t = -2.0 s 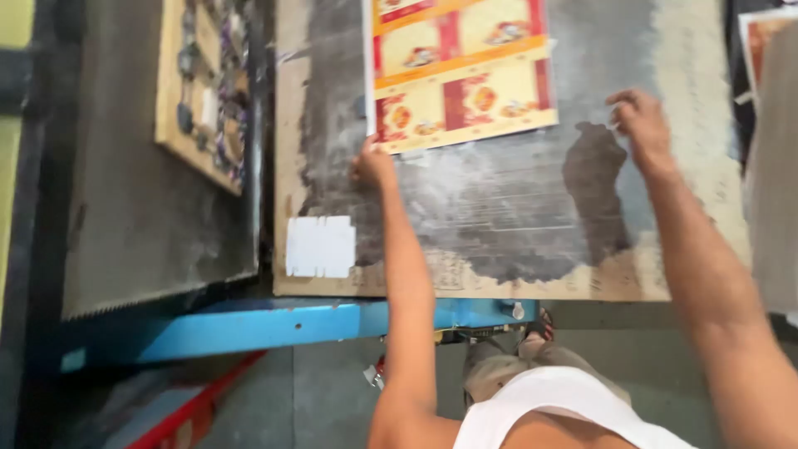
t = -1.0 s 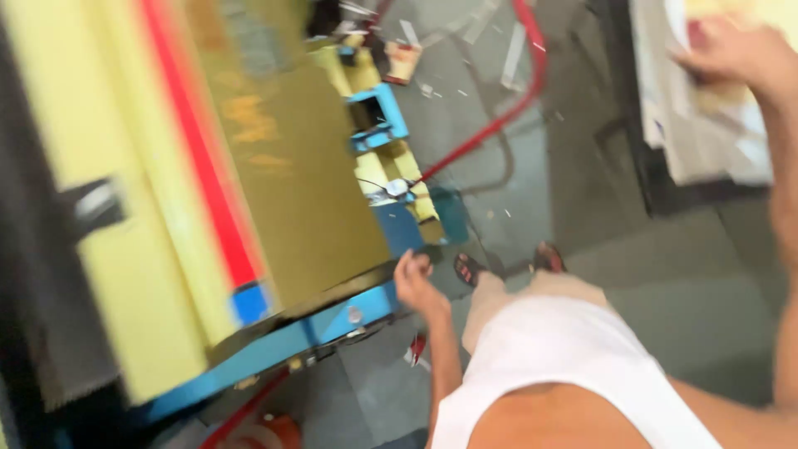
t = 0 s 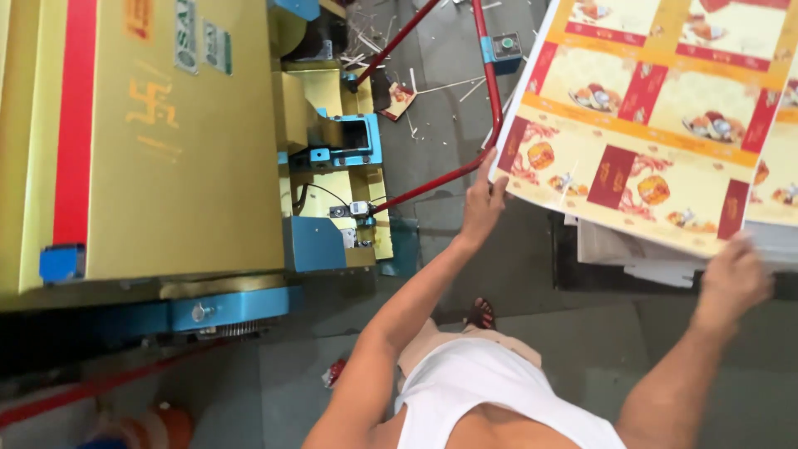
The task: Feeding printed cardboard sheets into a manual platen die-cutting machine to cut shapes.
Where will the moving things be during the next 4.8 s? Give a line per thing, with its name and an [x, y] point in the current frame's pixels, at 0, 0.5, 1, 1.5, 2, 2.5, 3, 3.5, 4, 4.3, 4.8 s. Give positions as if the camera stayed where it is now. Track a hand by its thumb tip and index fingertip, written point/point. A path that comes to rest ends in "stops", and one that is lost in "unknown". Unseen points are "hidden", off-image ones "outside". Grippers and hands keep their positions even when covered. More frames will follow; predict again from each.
printed yellow and red cardboard sheet: [655, 106] [616, 82] [357, 9] [328, 68] [314, 88] hidden hidden hidden hidden hidden [207, 152]
printed yellow and red cardboard sheet: hidden hidden hidden hidden hidden [664, 226] [705, 251] [731, 253] [635, 192] [618, 169] [408, 64]
left hand: [505, 176]/[491, 147] [500, 103]/[493, 77] [232, 51]/[241, 54] [278, 138]/[274, 122] [252, 166]/[252, 163] [151, 357]/[160, 349] [409, 284]/[416, 277] [605, 227]/[617, 240] [486, 223]/[473, 199] [499, 179]/[495, 155] [252, 82]/[262, 92]
right hand: [741, 248]/[733, 249] [684, 218]/[679, 214] [446, 28]/[447, 20] [427, 80]/[427, 86] [496, 89]/[494, 95] [591, 168]/[613, 175] [595, 188]/[604, 203] [630, 223]/[630, 217] [709, 302]/[692, 305] [687, 285]/[680, 285] [471, 88]/[470, 93]

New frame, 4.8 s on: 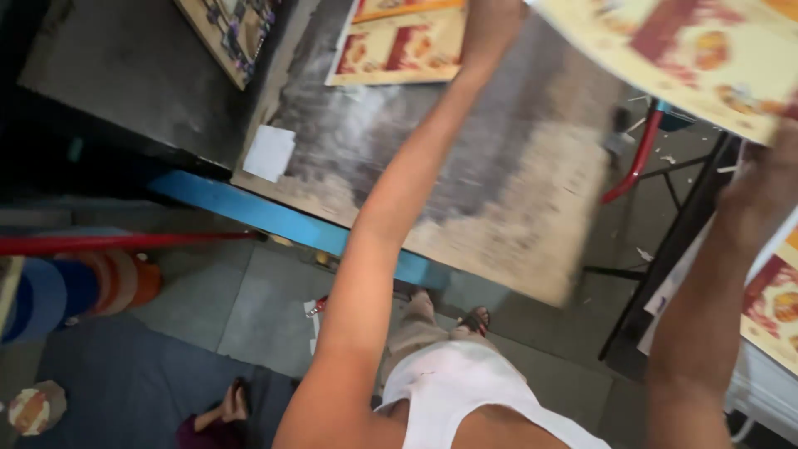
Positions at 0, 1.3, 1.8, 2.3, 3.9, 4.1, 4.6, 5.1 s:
printed yellow and red cardboard sheet: [686, 52] outside outside outside outside hidden hidden hidden
printed yellow and red cardboard sheet: hidden hidden outside outside [577, 50] [512, 56] [515, 81] outside
left hand: outside/[490, 7] [254, 109]/[252, 103] [431, 247]/[436, 243] [736, 318]/[739, 327] [404, 26]/[405, 25] [408, 65]/[395, 49] [415, 106]/[415, 96] [245, 115]/[241, 108]

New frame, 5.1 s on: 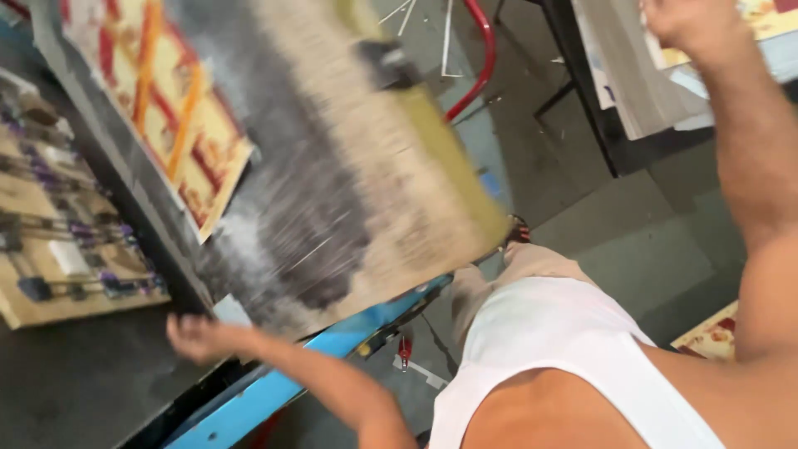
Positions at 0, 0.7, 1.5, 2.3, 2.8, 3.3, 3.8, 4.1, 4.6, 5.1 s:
printed yellow and red cardboard sheet: [761, 20] [753, 47] [777, 31] outside [297, 53] [307, 83] [119, 130] hidden hidden hidden
printed yellow and red cardboard sheet: hidden hidden hidden hidden hidden hidden [723, 34] [706, 51] [721, 69] [687, 66]
left hand: [184, 321]/[175, 319] [536, 178]/[540, 166] [631, 94]/[640, 94] outside [228, 151]/[208, 146] [266, 171]/[259, 160] [130, 345]/[120, 342] [254, 410]/[251, 403] [533, 171]/[539, 155] [562, 133]/[564, 117]
right hand: [643, 19]/[657, 16] [611, 61]/[629, 72] [639, 60]/[636, 55] [716, 65]/[693, 54] [384, 16]/[378, 14] [412, 50]/[400, 51] [621, 21]/[618, 18] [587, 64]/[619, 59] [577, 83]/[598, 95] [554, 86]/[573, 75]

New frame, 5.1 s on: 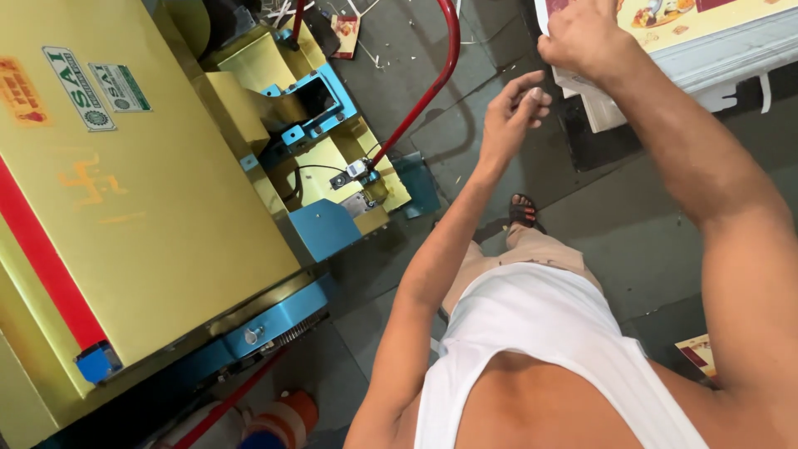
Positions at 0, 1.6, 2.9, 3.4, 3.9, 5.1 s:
printed yellow and red cardboard sheet: [686, 19] [255, 7] hidden hidden hidden [155, 106]
printed yellow and red cardboard sheet: hidden hidden outside [741, 9] [766, 7] outside
left hand: [536, 91]/[541, 74] [225, 83]/[195, 75] [243, 326]/[244, 316] [522, 99]/[529, 83] [597, 59]/[608, 69] unknown
right hand: [541, 40]/[564, 28] outside outside [590, 21]/[602, 34] [622, 34]/[630, 28] outside

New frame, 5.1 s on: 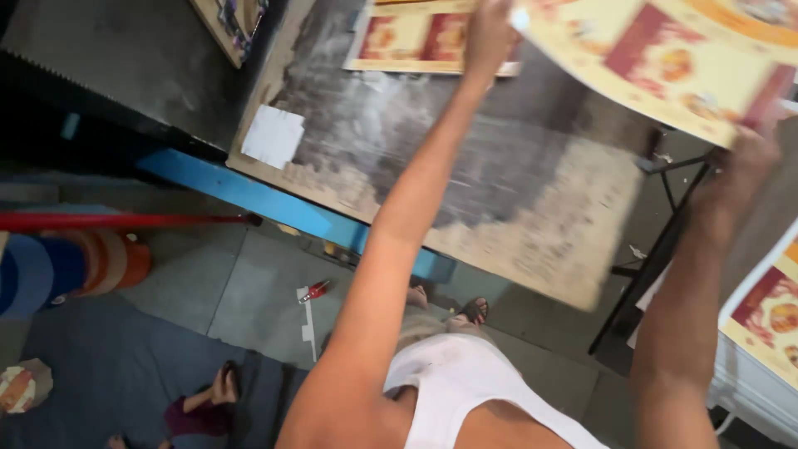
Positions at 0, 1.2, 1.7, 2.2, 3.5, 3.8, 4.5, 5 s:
printed yellow and red cardboard sheet: [667, 56] [308, 61] [308, 61] [308, 61] [308, 61] [308, 61] hidden hidden
printed yellow and red cardboard sheet: hidden hidden [793, 384] outside [775, 158] [540, 45] [463, 69] outside

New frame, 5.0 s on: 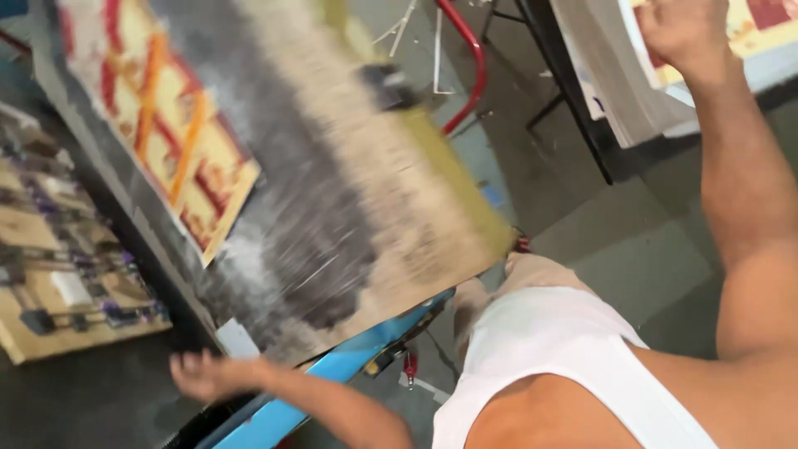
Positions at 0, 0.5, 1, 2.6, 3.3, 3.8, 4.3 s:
printed yellow and red cardboard sheet: [754, 25] [759, 72] [793, 36] [332, 13] [325, 102] [192, 162] hidden
printed yellow and red cardboard sheet: hidden hidden hidden hidden hidden [718, 63] [738, 94]
left hand: [196, 352]/[181, 353] [397, 305]/[396, 296] [661, 127]/[665, 118] [226, 116]/[220, 114] [291, 188]/[286, 177] [204, 334]/[197, 328] [373, 347]/[378, 341]
right hand: [656, 8]/[656, 13] [605, 78]/[636, 82] [616, 100]/[634, 105] outside [420, 75]/[412, 77] [647, 34]/[645, 46] [607, 94]/[630, 86]

